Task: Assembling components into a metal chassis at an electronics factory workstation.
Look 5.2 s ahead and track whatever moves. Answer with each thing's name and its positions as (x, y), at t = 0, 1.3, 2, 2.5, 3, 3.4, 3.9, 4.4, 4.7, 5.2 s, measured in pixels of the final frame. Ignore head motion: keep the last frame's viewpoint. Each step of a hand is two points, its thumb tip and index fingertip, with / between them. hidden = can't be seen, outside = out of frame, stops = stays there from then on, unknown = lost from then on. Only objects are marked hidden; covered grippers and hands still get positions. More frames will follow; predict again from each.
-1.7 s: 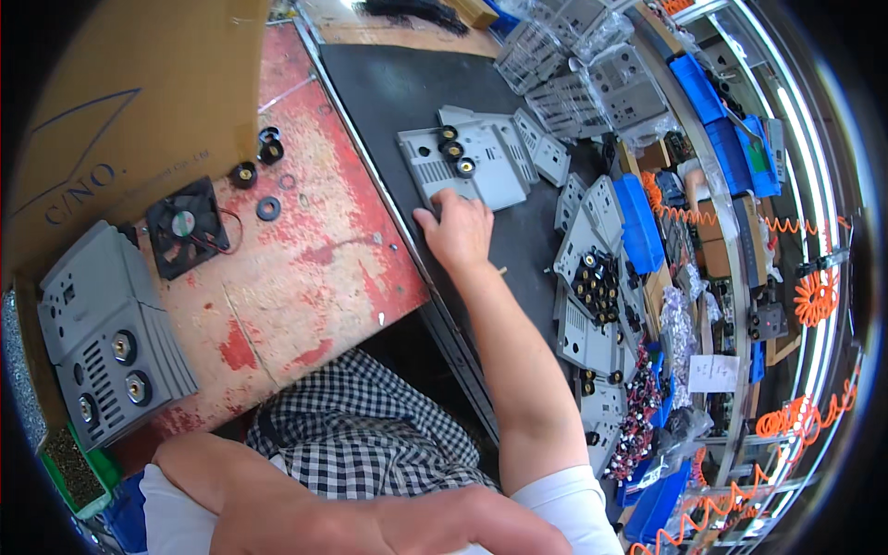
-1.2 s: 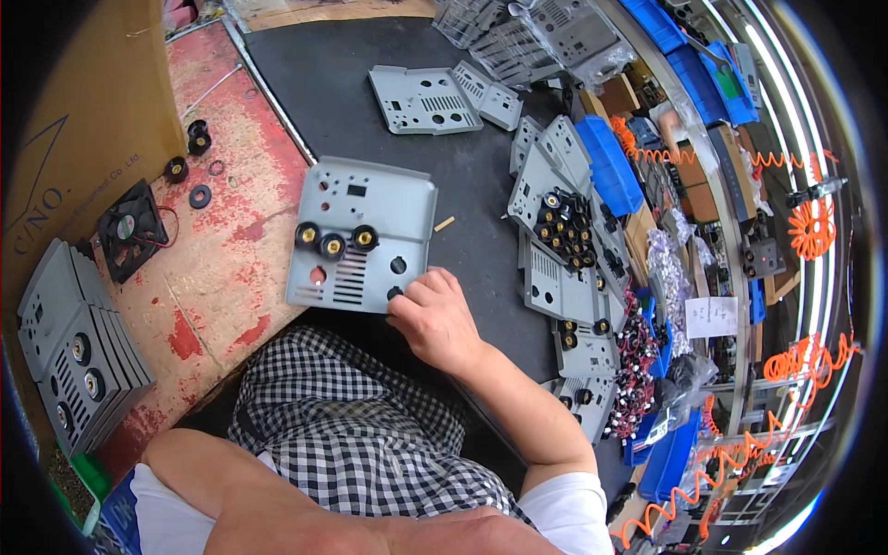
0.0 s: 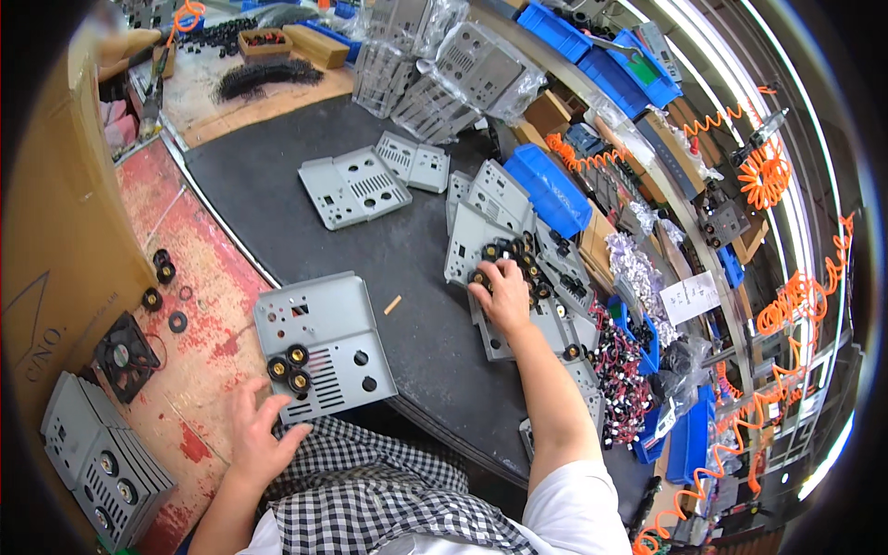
gray metal chassis panel: (354, 187) (354, 187) (322, 205) (272, 236) stops
gray metal chassis panel: (413, 162) (413, 162) (413, 162) (410, 159) (377, 202) (385, 225) stops
handful of black and brass connectors: (488, 271) (345, 188) (318, 201) (274, 233) stops
handful of black and brass connectors: hidden hidden hidden hidden hidden hidden (492, 256) (381, 220) (366, 212) (366, 212)
right hand: (471, 288)/(482, 268) (341, 192)/(355, 189) (326, 242)/(328, 226) (374, 184)/(394, 163) (368, 259)/(377, 242) (480, 258)/(492, 239) (481, 268)/(489, 250) (374, 240)/(379, 217) (439, 238)/(446, 215) (500, 277)/(504, 259)

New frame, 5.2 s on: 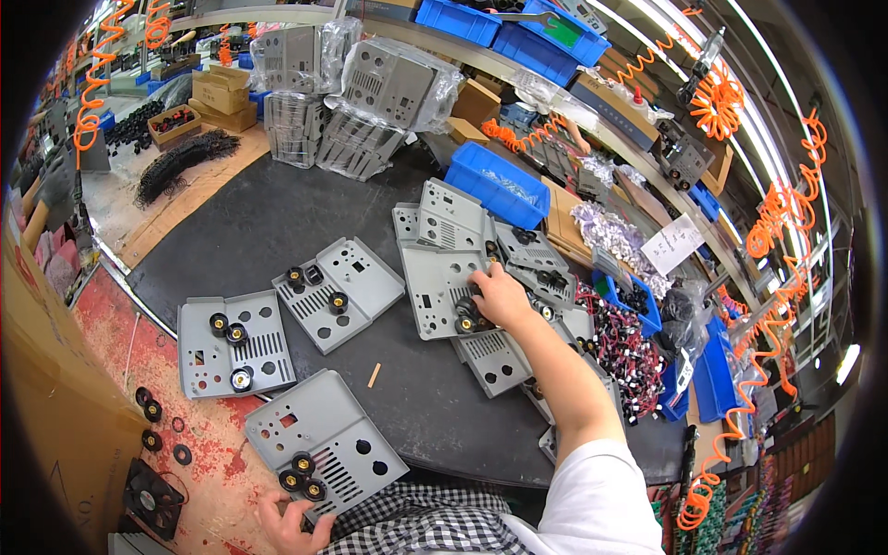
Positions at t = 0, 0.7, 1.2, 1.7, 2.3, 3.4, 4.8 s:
black and brass socket connector: (302, 463) (302, 463) (302, 463) (318, 464) (410, 492) (405, 507) (376, 482)
handful of black and brass connectors: (476, 290) (480, 236) stops
black plastic connector nut: (308, 524) (308, 525) (297, 519) (331, 546) (400, 492) (397, 502) hidden
left hand: (326, 517)/(309, 505) (330, 520)/(307, 506) (313, 510)/(298, 511) (351, 533)/(337, 527) (392, 491)/(401, 488) (383, 499)/(393, 495) (370, 488)/(379, 470)
right hand: (476, 300)/(474, 280) (496, 237)/(497, 231) (397, 448)/(381, 421) (325, 467)/(307, 443) (417, 488)/(417, 473) (406, 510)/(400, 491) (391, 476)/(387, 471)

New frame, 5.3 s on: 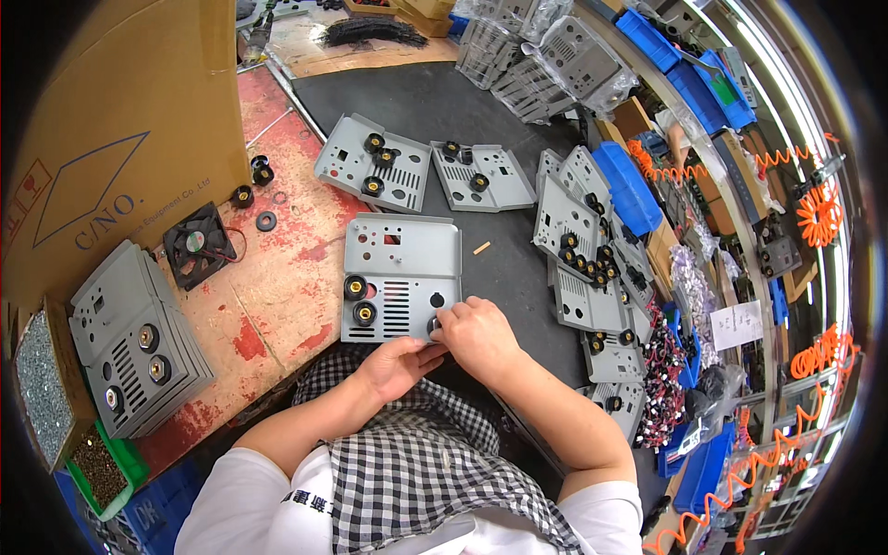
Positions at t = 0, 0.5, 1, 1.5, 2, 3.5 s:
black and brass socket connector: (364, 314) (364, 314) (364, 314) (364, 314) (364, 314) (414, 336)
left hand: (418, 344)/(434, 329) (421, 342)/(436, 327) (422, 342)/(435, 334) (423, 342)/(439, 327) (408, 341)/(424, 331) (405, 346)/(404, 334)
right hand: (443, 337)/(446, 323) (448, 336)/(434, 322) (449, 330)/(450, 328) (452, 337)/(439, 327) (427, 331)/(437, 323) (409, 355)/(416, 313)

